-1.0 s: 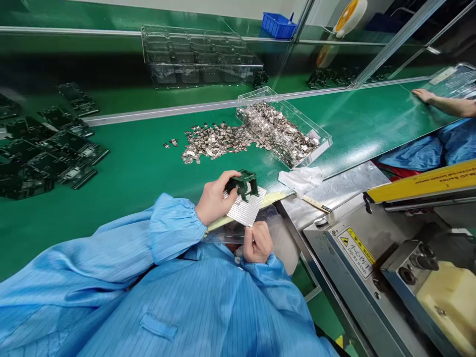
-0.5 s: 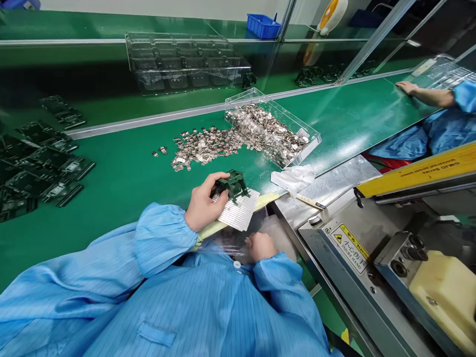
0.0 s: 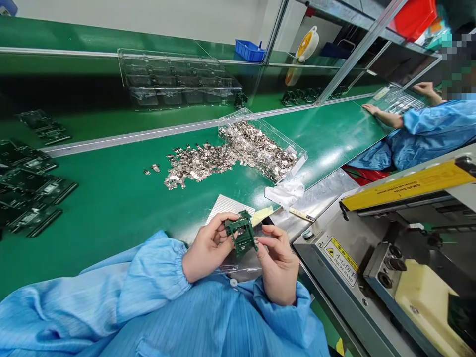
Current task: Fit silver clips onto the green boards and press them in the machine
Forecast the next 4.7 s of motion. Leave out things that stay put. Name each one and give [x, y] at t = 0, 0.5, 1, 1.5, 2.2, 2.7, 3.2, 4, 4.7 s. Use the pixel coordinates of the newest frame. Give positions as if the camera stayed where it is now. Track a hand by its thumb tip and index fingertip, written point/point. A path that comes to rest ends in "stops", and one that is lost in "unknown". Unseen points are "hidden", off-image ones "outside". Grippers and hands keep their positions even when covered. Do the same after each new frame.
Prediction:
green plastic board: [241, 233] [246, 238] [255, 287] outside [436, 308] hidden hidden hidden hidden
green plastic board: [463, 319] [463, 319] [463, 319] outside [299, 271] [304, 265] [178, 99] [187, 106] [187, 106]
sheet of silver strips: [225, 209] [225, 209] [225, 209] [225, 209] [225, 209] [225, 209] [225, 209] [234, 206] [237, 213]
left hand: [240, 235]/[239, 220] [236, 244]/[243, 229] [269, 312]/[285, 270] outside [307, 296]/[324, 267] [303, 283]/[323, 259] [188, 110]/[174, 97] [231, 204]/[236, 170] [238, 249]/[247, 220]
right hand: [258, 243]/[255, 241] [245, 238]/[247, 243] outside/[310, 302] outside outside unknown

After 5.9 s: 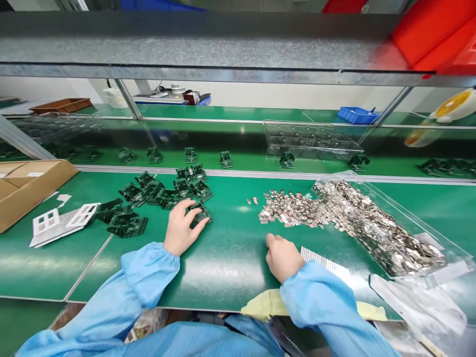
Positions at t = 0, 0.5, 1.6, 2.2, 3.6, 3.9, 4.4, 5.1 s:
green plastic board: [198, 213] [237, 236] [333, 330] [337, 342] [334, 353] [348, 284] [344, 295] [346, 297]
sheet of silver strips: [324, 265] [324, 265] [324, 265] [324, 265] [324, 265] [333, 306] [325, 306] [328, 310]
left hand: [206, 218]/[203, 211] [239, 249]/[237, 224] [330, 331]/[334, 313] [336, 341]/[334, 318] [330, 352]/[332, 329] [346, 294]/[344, 272] [339, 299]/[345, 282] [339, 298]/[347, 283]
right hand: [276, 250]/[267, 245] [294, 291]/[289, 290] [343, 339]/[348, 337] [347, 354]/[345, 351] outside [367, 336]/[339, 331] [341, 335]/[321, 336] [343, 338]/[327, 335]

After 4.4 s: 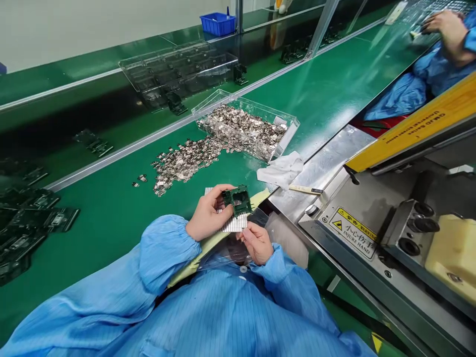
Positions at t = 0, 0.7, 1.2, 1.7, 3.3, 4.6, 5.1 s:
green plastic board: outside outside outside outside outside [290, 209] [165, 106]
sheet of silver strips: [232, 218] [233, 220] [234, 220] [220, 205] stops
left hand: [235, 207]/[236, 191] [234, 206]/[237, 191] [234, 207]/[236, 191] [236, 211]/[235, 196] outside [275, 234]/[306, 201] [174, 107]/[158, 99]
right hand: [244, 228]/[239, 238] [246, 229]/[241, 234] [246, 229]/[243, 236] [264, 232]/[257, 225] unknown

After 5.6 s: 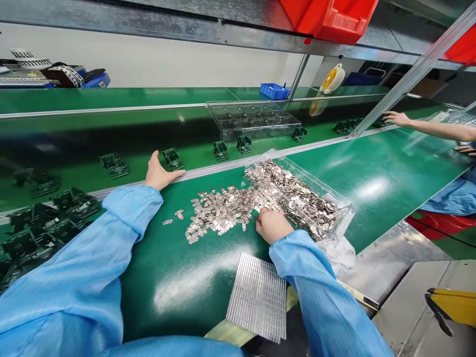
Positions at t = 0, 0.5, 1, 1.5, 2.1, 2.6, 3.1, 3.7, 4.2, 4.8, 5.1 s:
green plastic board: [173, 159] [175, 156] [239, 301] [257, 341] [254, 348] outside [278, 296] [280, 293] [278, 313] [273, 280] [272, 283]
sheet of silver strips: [258, 297] [258, 297] [258, 297] [258, 297] [258, 297] [258, 297] [271, 324] [270, 322] [273, 324] [275, 329] [277, 332]
small silver clip: hidden [267, 220] [277, 328] hidden hidden hidden hidden hidden hidden hidden hidden
left hand: [183, 173]/[157, 152] [185, 167]/[166, 149] [259, 342]/[241, 287] outside/[258, 318] [254, 351]/[257, 322] outside/[266, 354] [273, 301]/[281, 280] [272, 299]/[280, 279] [279, 318]/[270, 291] [277, 290]/[268, 264] [277, 290]/[269, 266]
right hand: [259, 222]/[258, 219] [271, 221]/[272, 226] [288, 340]/[284, 335] [262, 348]/[259, 355] [261, 352]/[269, 350] outside [277, 334]/[266, 353] [278, 340]/outside [293, 342]/[275, 356] [293, 345]/[279, 356] [301, 352]/[283, 350]

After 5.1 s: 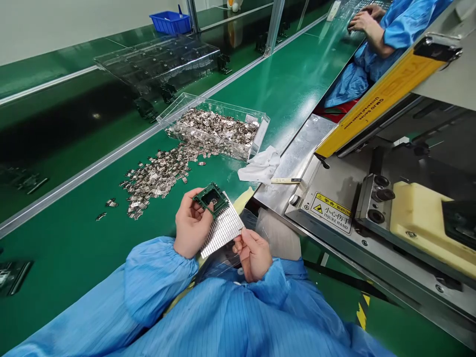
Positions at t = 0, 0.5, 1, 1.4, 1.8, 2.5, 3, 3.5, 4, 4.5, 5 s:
green plastic board: [211, 201] [211, 201] [156, 171] [205, 195] [208, 196] [208, 195] [206, 194] [204, 193] [216, 216] [227, 226] [228, 235]
sheet of silver strips: [222, 227] [221, 227] [203, 213] [213, 235] [214, 234] [214, 234] [213, 232] [213, 231] [214, 237] [201, 225] [201, 225]
left hand: [216, 203]/[206, 192] [214, 203]/[205, 191] [174, 177]/[165, 179] [212, 200]/[201, 189] [215, 200]/[203, 189] [213, 198]/[204, 188] [210, 197]/[202, 186] [210, 197]/[200, 186] [218, 221]/[211, 205] [221, 232]/[222, 213] [221, 242]/[220, 221]
right hand: [244, 228]/[238, 236] [245, 224]/[241, 233] [222, 228]/[215, 231] [240, 227]/[235, 224] [237, 230]/[233, 242] [240, 239]/[232, 248] [242, 246]/[235, 252] [245, 242]/[237, 242] [255, 237]/[250, 232] [230, 225]/[227, 226] [249, 232]/[246, 226]

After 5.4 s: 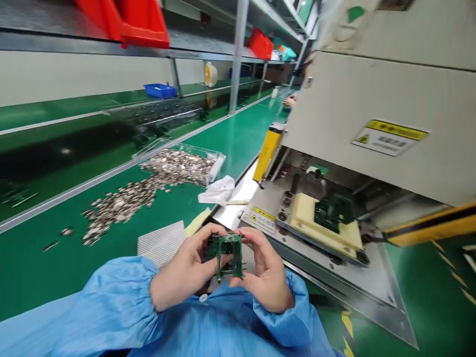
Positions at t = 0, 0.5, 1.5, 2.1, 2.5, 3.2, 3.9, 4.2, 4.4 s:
green plastic board: [333, 211] [333, 211] [253, 225] [127, 127] hidden hidden hidden hidden hidden
green plastic board: [227, 255] [406, 268] hidden hidden hidden hidden hidden hidden hidden
green plastic board: hidden hidden [7, 182] [7, 182] [7, 182] [40, 196] [104, 258] [150, 246] [150, 250]
small silver clip: hidden hidden hidden hidden hidden [152, 201] [157, 241] [158, 244] hidden
left hand: [231, 254]/[229, 241] [338, 249]/[340, 198] [242, 240]/[252, 214] [134, 138]/[122, 123] [111, 149]/[83, 139] [62, 197]/[57, 187] [117, 264]/[105, 243] [155, 255]/[150, 234] [154, 258]/[151, 237]
right hand: [230, 278]/[241, 233] [401, 282]/[442, 274] unknown

